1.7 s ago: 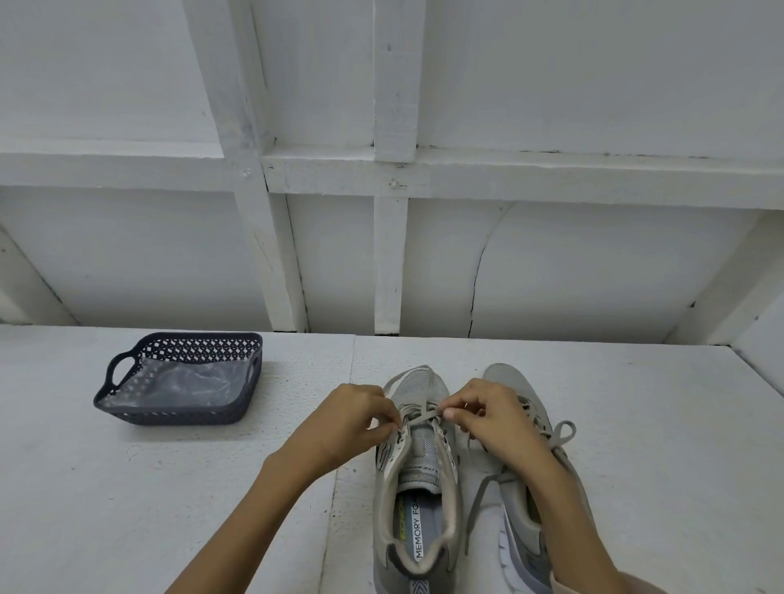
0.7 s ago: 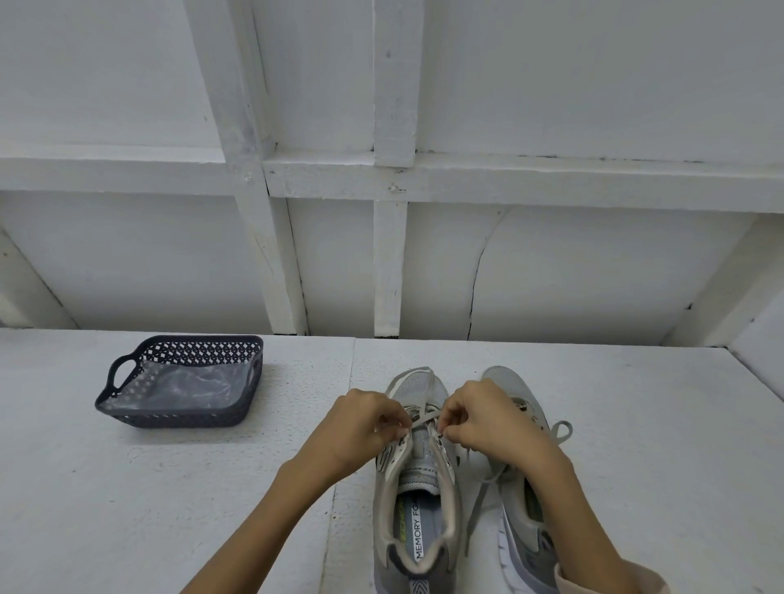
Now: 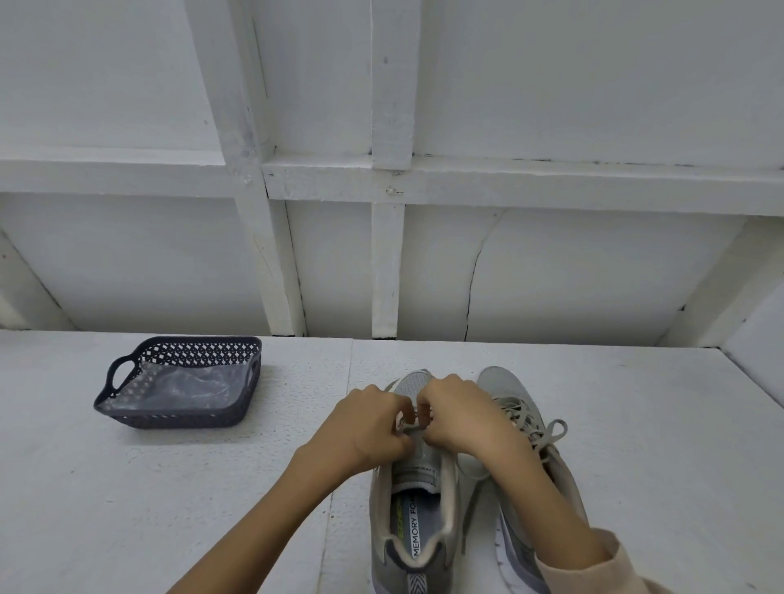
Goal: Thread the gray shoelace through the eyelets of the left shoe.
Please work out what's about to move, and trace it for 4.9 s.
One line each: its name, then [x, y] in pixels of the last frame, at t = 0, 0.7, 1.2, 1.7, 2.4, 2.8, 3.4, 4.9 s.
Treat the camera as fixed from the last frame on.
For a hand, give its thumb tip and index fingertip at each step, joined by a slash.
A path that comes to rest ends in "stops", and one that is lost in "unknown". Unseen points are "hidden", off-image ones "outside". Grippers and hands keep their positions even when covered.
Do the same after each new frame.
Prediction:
gray shoelace: [414, 425] [416, 410] [406, 407] [409, 419] [405, 377] [416, 397] [407, 421] [422, 328]
gray sneaker: [414, 484] [421, 481] [419, 480] [420, 481] [414, 473] [409, 471] stops
left hand: [405, 435]/[414, 422] [403, 425]/[417, 428] [418, 419]/[403, 393] [432, 427]/[425, 401] [438, 420]/[429, 410] [378, 380]/[372, 376] [384, 378]/[371, 365] [450, 411]/[445, 407]
right hand: [433, 420]/[425, 416] [423, 421]/[416, 420] [414, 413]/[414, 405] [414, 412]/[410, 408] [390, 330]/[386, 333] [404, 353]/[402, 358] [403, 409]/[402, 410] [432, 238]/[430, 237]

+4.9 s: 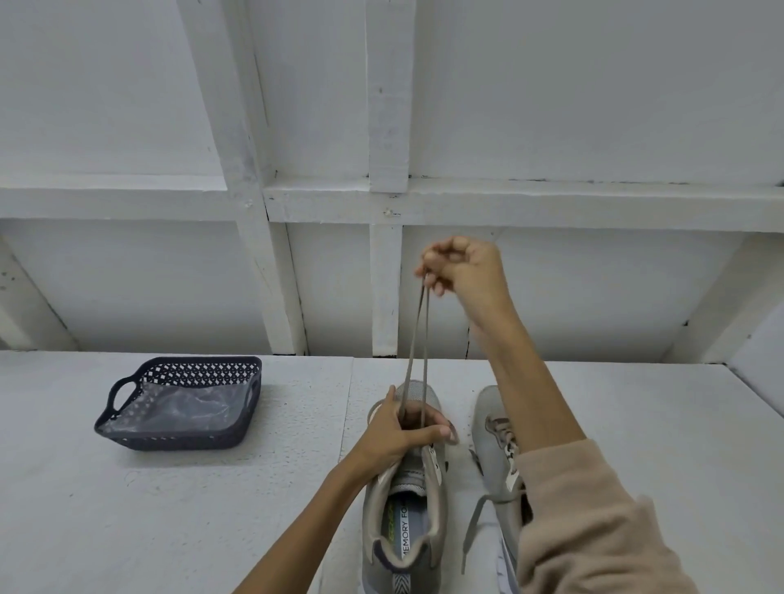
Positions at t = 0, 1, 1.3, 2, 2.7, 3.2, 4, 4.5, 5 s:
gray shoelace: [419, 349] [419, 424] [417, 382] [424, 364] [416, 390] [410, 400] [414, 410] [412, 400] [412, 407]
left hand: [449, 432]/[444, 429] [431, 396]/[443, 419] [442, 420]/[446, 430] [450, 419]/[444, 417] [423, 342]/[432, 340] [399, 357]/[405, 357] [333, 338]/[331, 323] [316, 334]/[317, 321] [343, 363]/[348, 347]
right hand: [428, 259]/[425, 259] [393, 389]/[403, 402] [399, 334]/[403, 345] [418, 284]/[415, 294] [414, 316]/[417, 313] [471, 320]/[477, 310] [466, 303]/[454, 305] [409, 389]/[415, 394] [433, 373]/[436, 383]

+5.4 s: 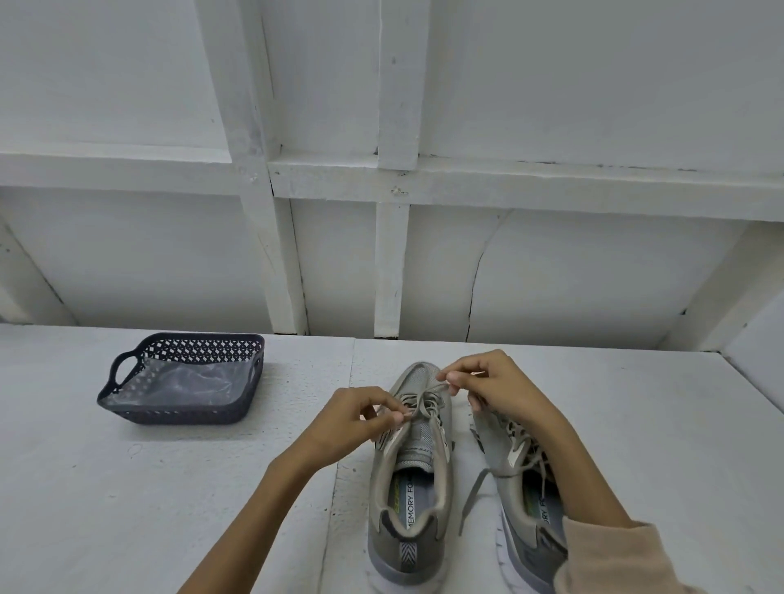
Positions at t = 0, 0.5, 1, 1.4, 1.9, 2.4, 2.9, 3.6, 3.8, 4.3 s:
gray shoelace: [423, 399] [421, 399] [425, 400] [424, 401] [424, 400] [423, 396] [416, 394] [423, 393] [420, 394] [401, 414]
left hand: [403, 416]/[409, 416] [395, 420]/[402, 418] [401, 407]/[409, 406] [400, 419]/[407, 419] [408, 411]/[410, 409] [426, 430]/[427, 417] [408, 427]/[409, 421] [415, 416]/[410, 413] [415, 420]/[397, 406] [435, 431]/[423, 397]
right hand: [451, 374]/[440, 382] [454, 405]/[455, 404] [449, 422]/[448, 421] [447, 421]/[448, 424] [442, 421]/[442, 426] [425, 410]/[431, 419] [430, 415]/[420, 406] [415, 420]/[408, 404] [409, 422]/[402, 406] [411, 411]/[405, 411]

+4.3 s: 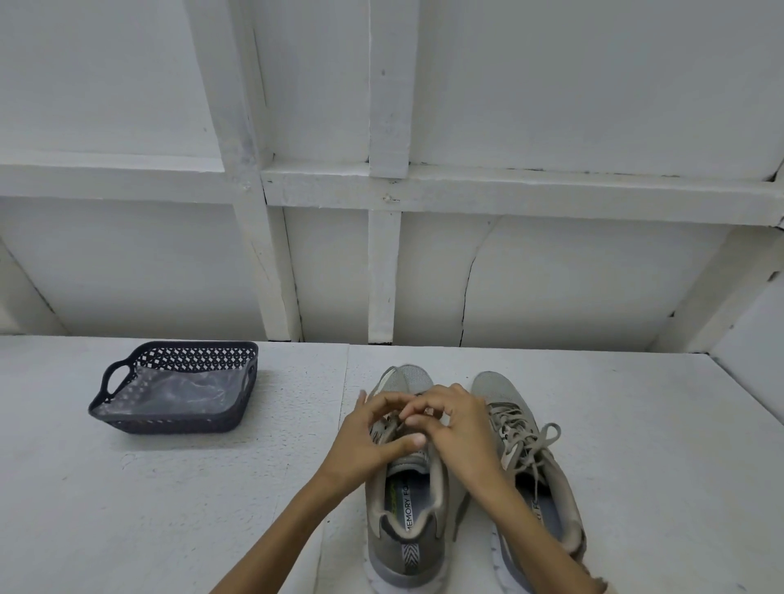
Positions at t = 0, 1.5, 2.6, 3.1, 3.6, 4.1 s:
gray shoelace: [394, 419] [423, 402] [408, 386] [412, 386] [414, 389] [411, 393]
left hand: [428, 435]/[416, 401] [420, 385]/[430, 397] [438, 427]/[432, 401] [424, 361]/[434, 366] [381, 331]/[389, 321] [325, 275]/[332, 260]
right hand: [405, 416]/[398, 415] [427, 321]/[426, 273] [396, 357]/[396, 365] [413, 345]/[416, 329] [471, 313]/[478, 285] [501, 236]/[518, 217]

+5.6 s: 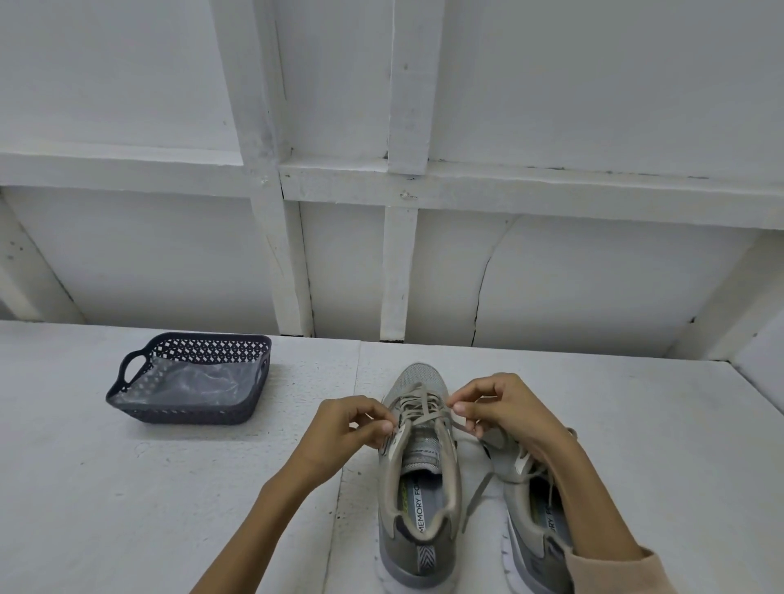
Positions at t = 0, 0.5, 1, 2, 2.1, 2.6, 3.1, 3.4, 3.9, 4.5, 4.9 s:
gray shoelace: [424, 414] [425, 415] [426, 414] [426, 414] [425, 414] [425, 414] [421, 419] [420, 406] [416, 409] [411, 423] [421, 380]
left hand: [390, 427]/[395, 425] [400, 427]/[405, 427] [396, 427]/[402, 419] [408, 428]/[406, 416] [408, 428]/[407, 419] [419, 437]/[419, 421] [414, 440]/[421, 419] [418, 428]/[420, 423] [425, 441]/[403, 405] [451, 438]/[444, 412] [458, 443]/[449, 425]
right hand: [455, 412]/[451, 408] [452, 432]/[455, 418] [454, 432]/[454, 420] [450, 435]/[451, 418] [447, 433]/[450, 416] [443, 432]/[441, 413] [428, 436]/[418, 422] [420, 426]/[419, 421] [418, 435]/[412, 422] [421, 420]/[410, 420] [422, 308]/[422, 314]

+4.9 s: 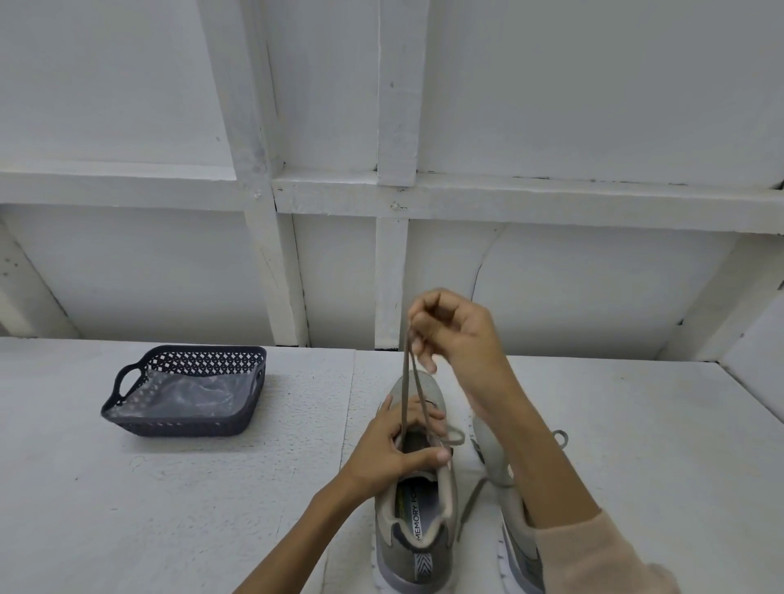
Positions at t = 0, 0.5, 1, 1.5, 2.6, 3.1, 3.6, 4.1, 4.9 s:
gray shoelace: [412, 386] [416, 345] [414, 328] [418, 404] [415, 426] stops
left hand: [451, 448]/[442, 431] [447, 450]/[438, 414] [449, 389]/[433, 370] [361, 300]/[349, 255] [384, 442]/[392, 441] [385, 443]/[397, 440] [386, 445]/[394, 435] [386, 444]/[400, 432] [408, 459]/[403, 430]
right hand: [412, 316]/[412, 321] [422, 216]/[428, 209] [420, 227]/[419, 223] [478, 270]/[472, 269] [456, 445]/[442, 447] [449, 448]/[444, 450] [446, 448]/[438, 435] [439, 447]/[438, 441] [407, 464]/[409, 455]

